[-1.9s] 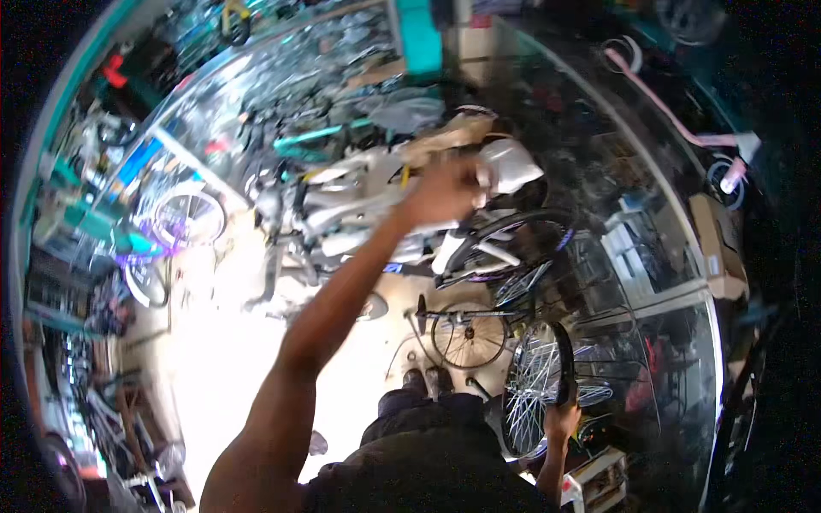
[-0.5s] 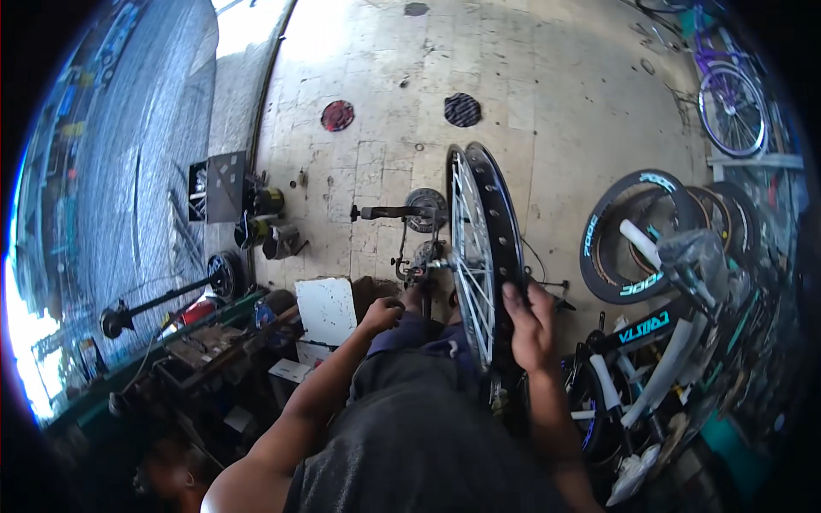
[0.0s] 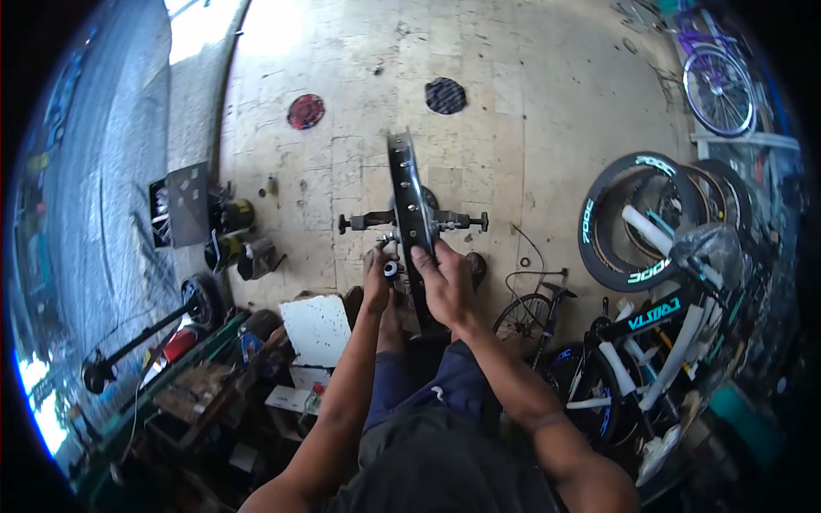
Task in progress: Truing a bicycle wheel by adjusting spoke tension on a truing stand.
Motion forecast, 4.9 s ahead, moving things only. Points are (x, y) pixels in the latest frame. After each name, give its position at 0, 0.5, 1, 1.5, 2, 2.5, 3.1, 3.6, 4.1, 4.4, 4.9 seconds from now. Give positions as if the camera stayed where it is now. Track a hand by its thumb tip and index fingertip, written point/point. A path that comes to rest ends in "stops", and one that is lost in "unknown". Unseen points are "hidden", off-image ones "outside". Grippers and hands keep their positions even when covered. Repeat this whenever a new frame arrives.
black-rimmed spoked bicycle wheel: (413, 237) (409, 228) (420, 228) (426, 214) (426, 217) (428, 215) (433, 213) (434, 211) (438, 204) stops
left hand: (382, 251)/(396, 251) (391, 236)/(399, 243) (400, 224)/(406, 230) (404, 210)/(413, 212) (405, 209)/(416, 212) (409, 205)/(422, 208) (418, 202)/(428, 205) (419, 200)/(425, 213) stops
right hand: (421, 252)/(418, 257) (406, 240)/(403, 242) (420, 235)/(413, 235) (431, 222)/(421, 211) (428, 224)/(419, 219) (435, 211)/(428, 211) (441, 214)/(436, 216) (441, 202)/(436, 203) (503, 197)/(502, 194) (501, 207)/(498, 201) (504, 210)/(500, 201)

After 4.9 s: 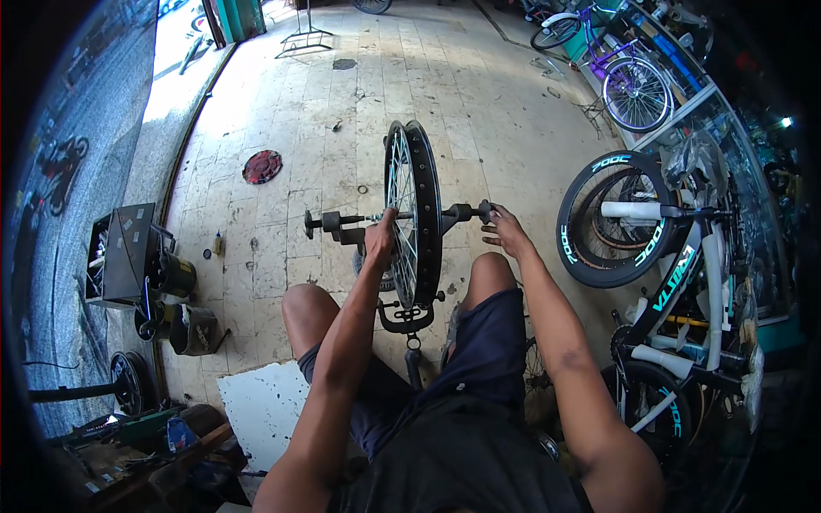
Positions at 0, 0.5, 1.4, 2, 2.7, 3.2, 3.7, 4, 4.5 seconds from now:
black truing stand clamp knob: (485, 210) (486, 213) (482, 215) (492, 217) (481, 213) (478, 214) (493, 217) (494, 228) (478, 211)
left hand: (392, 211)/(398, 230) (393, 212)/(397, 239) (392, 220)/(390, 239) (399, 212)/(412, 223) (396, 212)/(401, 238) (366, 255)/(362, 272) (397, 303)/(405, 324) (402, 329)/(409, 347) (415, 320)/(418, 325)
right hand: (492, 212)/(484, 208) (494, 194)/(482, 209) (489, 200)/(475, 206) (490, 194)/(483, 214) (490, 200)/(476, 214) (469, 194)/(479, 223) (482, 198)/(473, 194) (506, 228)/(492, 216) (476, 192)/(472, 208)

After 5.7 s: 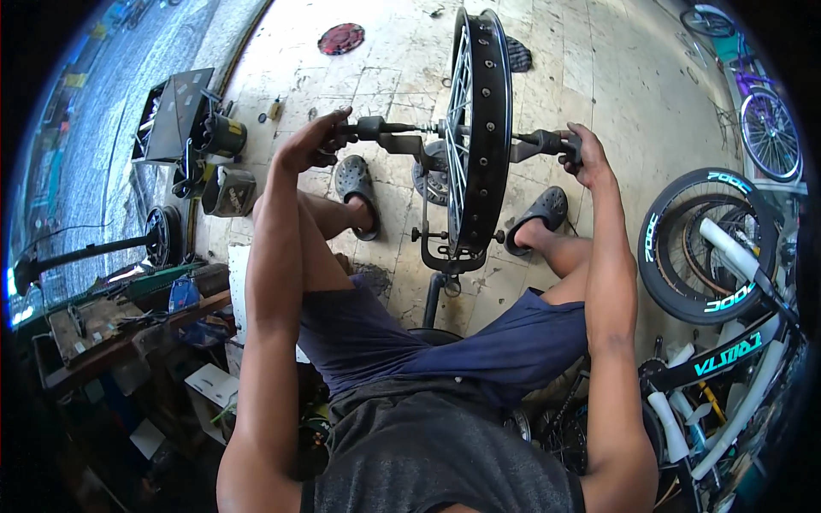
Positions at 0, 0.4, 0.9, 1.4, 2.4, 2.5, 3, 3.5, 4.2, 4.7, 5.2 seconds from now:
left hand: (347, 108)/(351, 138) (343, 117)/(354, 125) (342, 129)/(353, 133) (337, 139)/(347, 140) (340, 138)/(345, 143) (333, 137)/(339, 143) (350, 140)/(354, 132) (340, 113)/(360, 152) (418, 233)/(414, 231) (406, 218)/(399, 236) (407, 220)/(399, 232)
right hand: (573, 125)/(559, 137) (570, 127)/(556, 135) (574, 128)/(562, 130) (575, 164)/(569, 134) (574, 164)/(565, 139) (576, 161)/(569, 133) (581, 147)/(568, 145) (548, 223)/(544, 223) (500, 213)/(498, 222) (478, 187)/(468, 179) (593, 138)/(572, 105)

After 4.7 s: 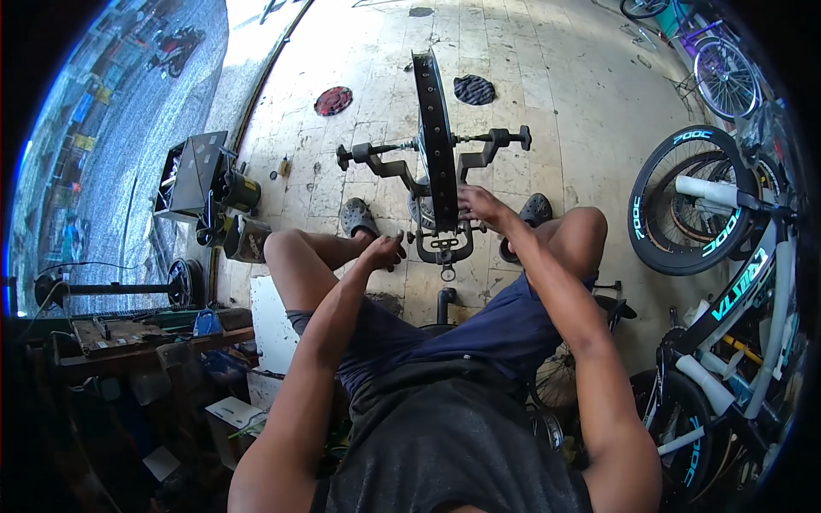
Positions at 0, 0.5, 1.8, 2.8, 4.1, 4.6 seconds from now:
left hand: (406, 242)/(403, 260) (406, 241)/(401, 254) (400, 239)/(405, 247) (432, 219)/(431, 213) (433, 206)/(443, 204) (428, 211)/(434, 212)
right hand: (456, 192)/(448, 190) (518, 113)/(500, 97) (485, 182)/(479, 188) (464, 171)/(460, 184) (446, 185)/(443, 201) (511, 141)/(493, 145)

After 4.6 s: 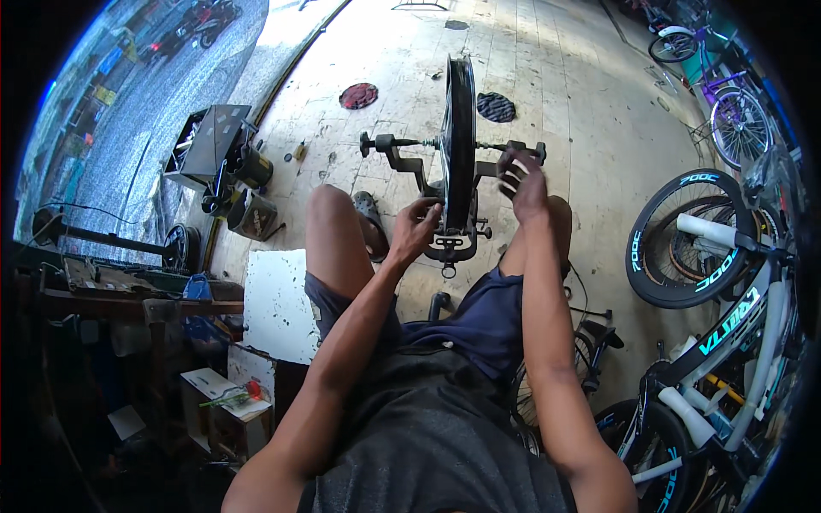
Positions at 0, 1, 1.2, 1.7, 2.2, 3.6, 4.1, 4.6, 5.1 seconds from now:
left hand: (437, 207)/(442, 210) (451, 224)/(445, 201) (452, 227)/(443, 202) (451, 227)/(442, 210) (452, 227)/(442, 213) (457, 142)/(447, 139) (455, 159)/(446, 158) (451, 169)/(441, 165) (455, 176)/(445, 173)
right hand: (525, 154)/(507, 155) (481, 162)/(471, 164) (483, 162)/(474, 165) (487, 163)/(477, 168) (483, 166)/(475, 170) (474, 171)/(472, 176) (472, 176)/(467, 184) stops

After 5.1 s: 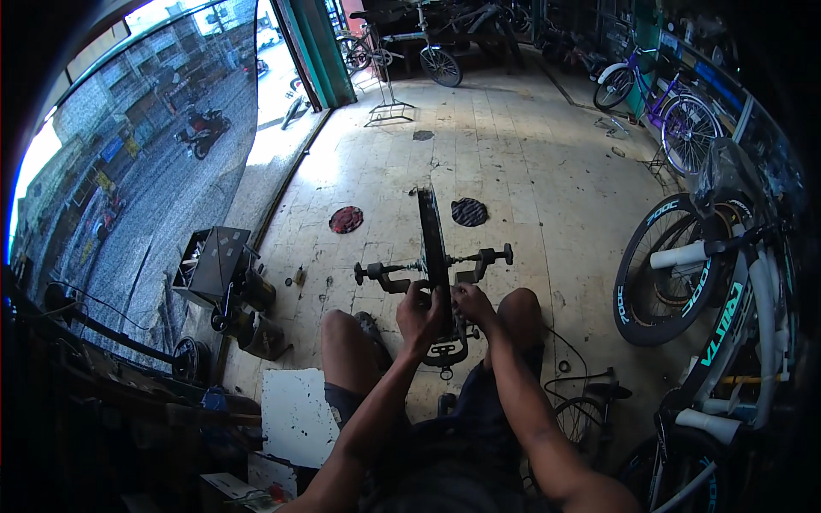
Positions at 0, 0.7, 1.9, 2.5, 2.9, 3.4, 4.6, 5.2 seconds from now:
left hand: (438, 293)/(430, 290) (436, 276)/(435, 283) (423, 301)/(435, 307) (430, 307)/(437, 316) (443, 320)/(447, 321) (444, 323)/(449, 320) (433, 302)/(433, 314) (456, 290)/(439, 288)
right hand: (452, 289)/(450, 297) (445, 282)/(440, 282) (507, 235)/(508, 250) (507, 254)/(504, 259) (507, 271)/(505, 281) (513, 265)/(507, 263) (525, 250)/(518, 251) (520, 247)/(517, 247)

